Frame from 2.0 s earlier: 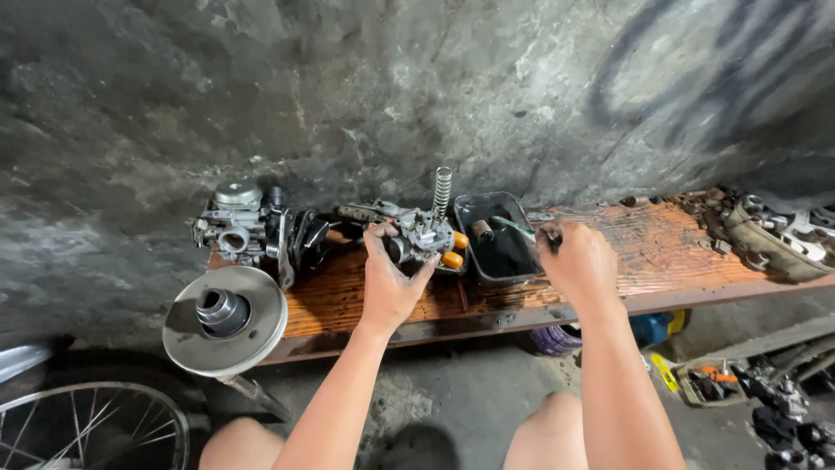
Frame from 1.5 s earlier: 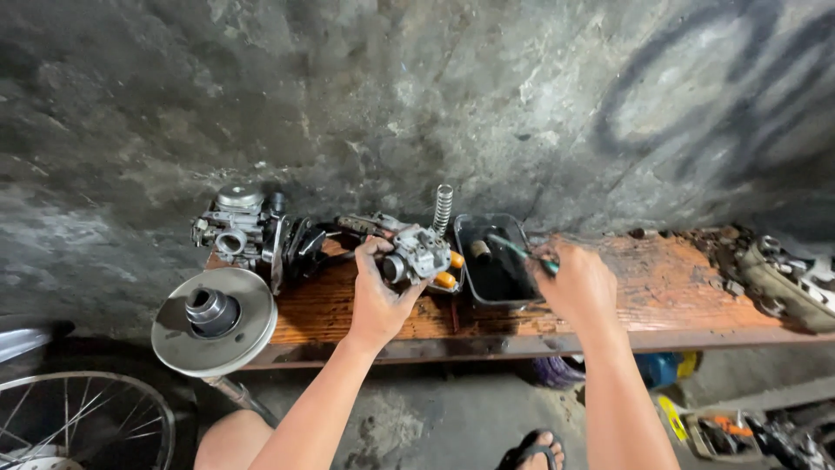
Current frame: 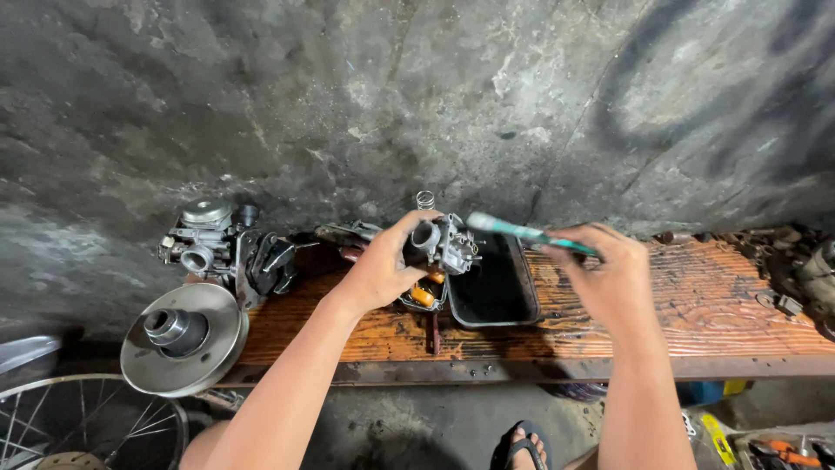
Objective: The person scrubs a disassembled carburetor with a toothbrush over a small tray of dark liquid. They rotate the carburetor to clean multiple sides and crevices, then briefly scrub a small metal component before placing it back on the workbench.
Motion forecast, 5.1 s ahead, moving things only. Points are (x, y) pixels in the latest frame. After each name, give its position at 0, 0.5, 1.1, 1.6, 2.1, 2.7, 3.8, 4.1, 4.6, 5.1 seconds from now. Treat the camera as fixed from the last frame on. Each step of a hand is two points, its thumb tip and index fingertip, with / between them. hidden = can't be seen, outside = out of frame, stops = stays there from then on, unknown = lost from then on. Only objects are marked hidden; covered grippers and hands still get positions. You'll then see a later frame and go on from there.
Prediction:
silver carburetor body: (441, 244) (442, 244) (452, 244) (457, 238) (455, 234) (461, 236) (463, 238) (471, 241) (470, 229) (469, 227)
green and white toothbrush: (535, 235) (552, 238) (542, 241) (530, 227) (545, 244) (543, 263) (554, 236) (534, 231) (505, 249) (511, 251)
left hand: (434, 273)/(446, 217) (434, 271)/(440, 220) (431, 268)/(452, 218) (448, 268)/(455, 214) (446, 265)/(451, 212) (446, 268)/(460, 214) (461, 254)/(454, 204) (465, 262)/(448, 217) (468, 248)/(451, 200) (471, 252)/(454, 203)
right hand: (546, 248)/(547, 244) (566, 251)/(567, 241) (557, 261)/(555, 242) (541, 248)/(538, 236) (556, 267)/(554, 254) (548, 277)/(548, 264) (580, 250)/(571, 242) (551, 246)/(551, 242) (524, 255)/(515, 250) (532, 270)/(525, 262)

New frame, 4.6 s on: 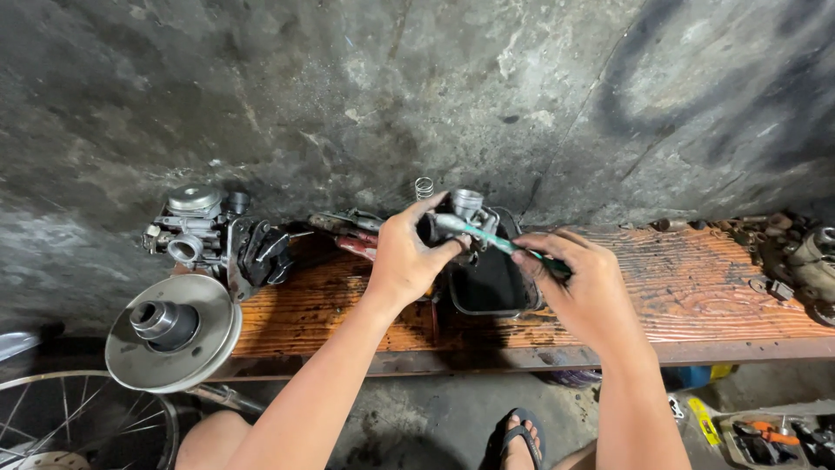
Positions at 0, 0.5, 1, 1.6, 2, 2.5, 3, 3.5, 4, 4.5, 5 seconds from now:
silver carburetor body: (466, 223) (466, 221) (451, 219) (451, 226) (458, 225) (458, 222) (452, 223) (450, 215) (454, 203) (466, 211) (467, 214)
green and white toothbrush: (502, 244) (508, 245) (521, 261) (520, 234) (531, 226) (519, 228) (535, 231) (514, 257) (535, 246) (513, 239) (540, 235)
left hand: (464, 243)/(446, 193) (467, 247)/(450, 196) (441, 231)/(420, 207) (455, 227)/(429, 207) (456, 228)/(437, 210) (464, 223)/(451, 215) (463, 226)/(445, 201) (445, 212)/(400, 197) (438, 192)/(405, 188) (446, 176)/(424, 185) (464, 204)/(419, 204)
right hand: (522, 250)/(512, 245) (530, 265)/(522, 257) (538, 277)/(543, 268) (542, 248)/(530, 239) (549, 238)/(543, 235) (537, 244)/(532, 237) (560, 252)/(553, 228) (529, 270)/(533, 257) (545, 260)/(546, 244) (521, 249)/(517, 240) (546, 244)/(553, 236)

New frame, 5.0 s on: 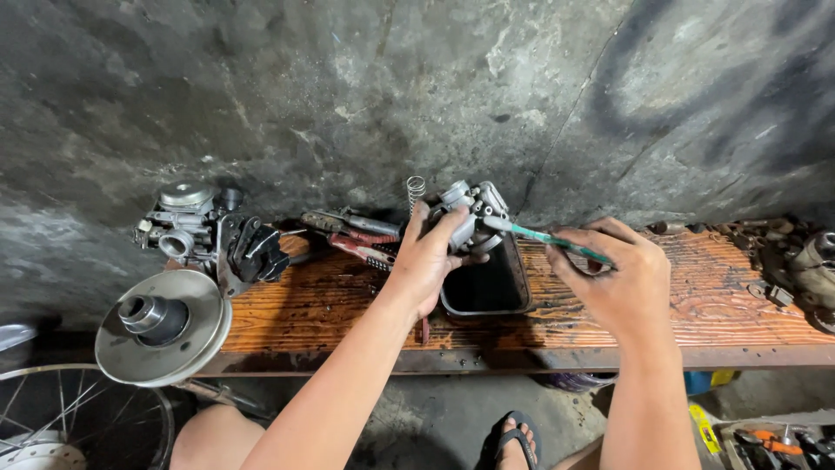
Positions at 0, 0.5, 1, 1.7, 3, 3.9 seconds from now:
green and white toothbrush: (544, 238) (525, 254) (540, 249) (529, 259) (556, 223) (526, 262)
left hand: (468, 205)/(423, 204) (475, 210)/(461, 187) (471, 215)/(459, 187) (465, 212)/(451, 191) (452, 204)/(463, 203) (463, 216)/(445, 186)
right hand: (550, 247)/(558, 238) (534, 266)/(538, 254) (545, 258)/(549, 247) (537, 272)/(539, 258) (572, 236)/(568, 219) (537, 276)/(539, 264)

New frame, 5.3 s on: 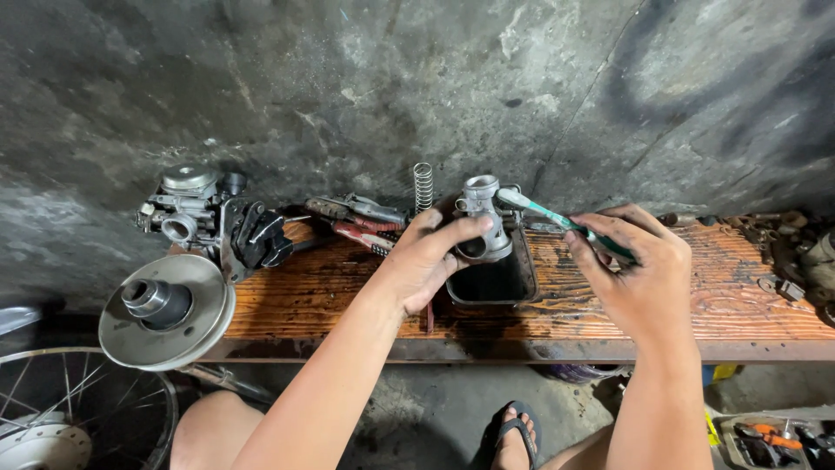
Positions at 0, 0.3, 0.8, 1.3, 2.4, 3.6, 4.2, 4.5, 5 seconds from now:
silver carburetor body: (483, 219) (487, 218) (469, 208) (461, 216) (466, 233) (465, 229) (468, 231) (467, 229) (464, 219)
green and white toothbrush: (561, 222) (549, 236) (558, 245) (524, 251) (536, 222) (521, 265) (527, 250) (534, 240) (532, 247)
left hand: (485, 224)/(483, 210) (505, 242)/(495, 203) (487, 260)/(444, 169) (477, 269)/(450, 182) (481, 282)/(462, 184) (471, 276)/(464, 198) (474, 276)/(473, 201) (473, 272)/(474, 198) (488, 261)/(455, 183)
right hand: (574, 234)/(576, 221) (559, 248)/(559, 231) (566, 259)/(568, 247) (537, 272)/(541, 263) (543, 235)/(546, 229) (532, 279)/(535, 268) (534, 268)/(532, 248) (539, 251)/(538, 233) (538, 265)/(539, 247)

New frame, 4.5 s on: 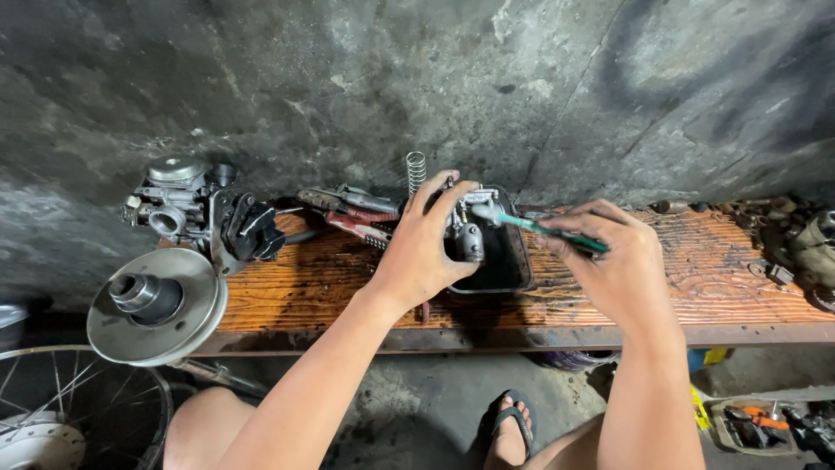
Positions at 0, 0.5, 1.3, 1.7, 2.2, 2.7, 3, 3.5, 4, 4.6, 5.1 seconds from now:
silver carburetor body: (471, 219) (468, 209) (461, 206) (463, 209) (464, 212) (460, 211) (459, 212) (463, 215) (466, 218) (471, 225) (472, 236)
green and white toothbrush: (539, 230) (537, 237) (553, 241) (524, 255) (539, 230) (547, 224) (539, 230) (529, 250) (566, 215) (558, 213) (527, 216)
left hand: (477, 263)/(478, 188) (493, 251)/(458, 173) (489, 245)/(445, 169) (490, 257)/(445, 176) (492, 234)/(444, 186) (487, 221)/(442, 187) (487, 223)/(441, 187) (490, 249)/(442, 183) (484, 269)/(455, 187) (489, 276)/(461, 188) (482, 282)/(474, 196)
right hand: (544, 240)/(543, 223) (543, 255)/(544, 237) (561, 255)/(563, 241) (535, 269)/(540, 261) (545, 246)/(548, 226) (552, 232)/(556, 220) (547, 243)/(548, 224) (543, 267)/(543, 259) (574, 229)/(571, 220) (574, 226)/(574, 208) (542, 229)/(541, 217)

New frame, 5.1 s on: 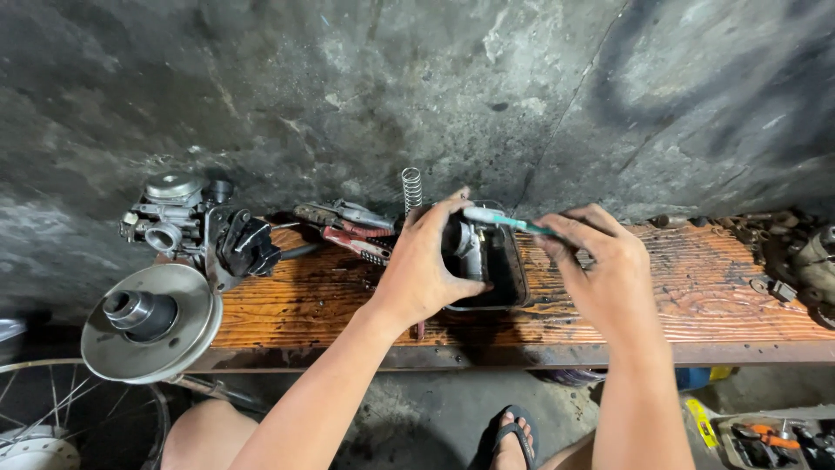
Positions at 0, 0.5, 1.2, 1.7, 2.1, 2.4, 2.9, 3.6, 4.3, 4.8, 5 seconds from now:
silver carburetor body: (470, 245) (471, 243) (467, 237) (474, 247) (476, 252) (478, 260) (470, 261) (472, 261) (471, 254) (487, 269) (487, 268)
green and white toothbrush: (524, 226) (526, 232) (518, 271) (538, 240) (545, 235) (543, 244) (533, 235) (534, 240) (528, 273) (531, 240) (554, 228)
left hand: (480, 291)/(471, 206) (486, 291)/(469, 206) (488, 278)/(455, 193) (485, 267)/(460, 209) (479, 268)/(469, 219) (480, 272)/(479, 223) (461, 257)/(476, 222) (466, 264)/(481, 224) (489, 308)/(481, 217) (505, 290)/(494, 226) (504, 288)/(492, 223)
right hand: (539, 239)/(538, 226) (531, 246)/(531, 233) (534, 290)/(539, 283) (555, 254)/(547, 242) (556, 249)/(554, 239) (559, 254)/(554, 244) (552, 242)/(549, 233) (547, 247)/(542, 238) (541, 284)/(541, 275) (550, 246)/(543, 236) (570, 240)/(563, 225)

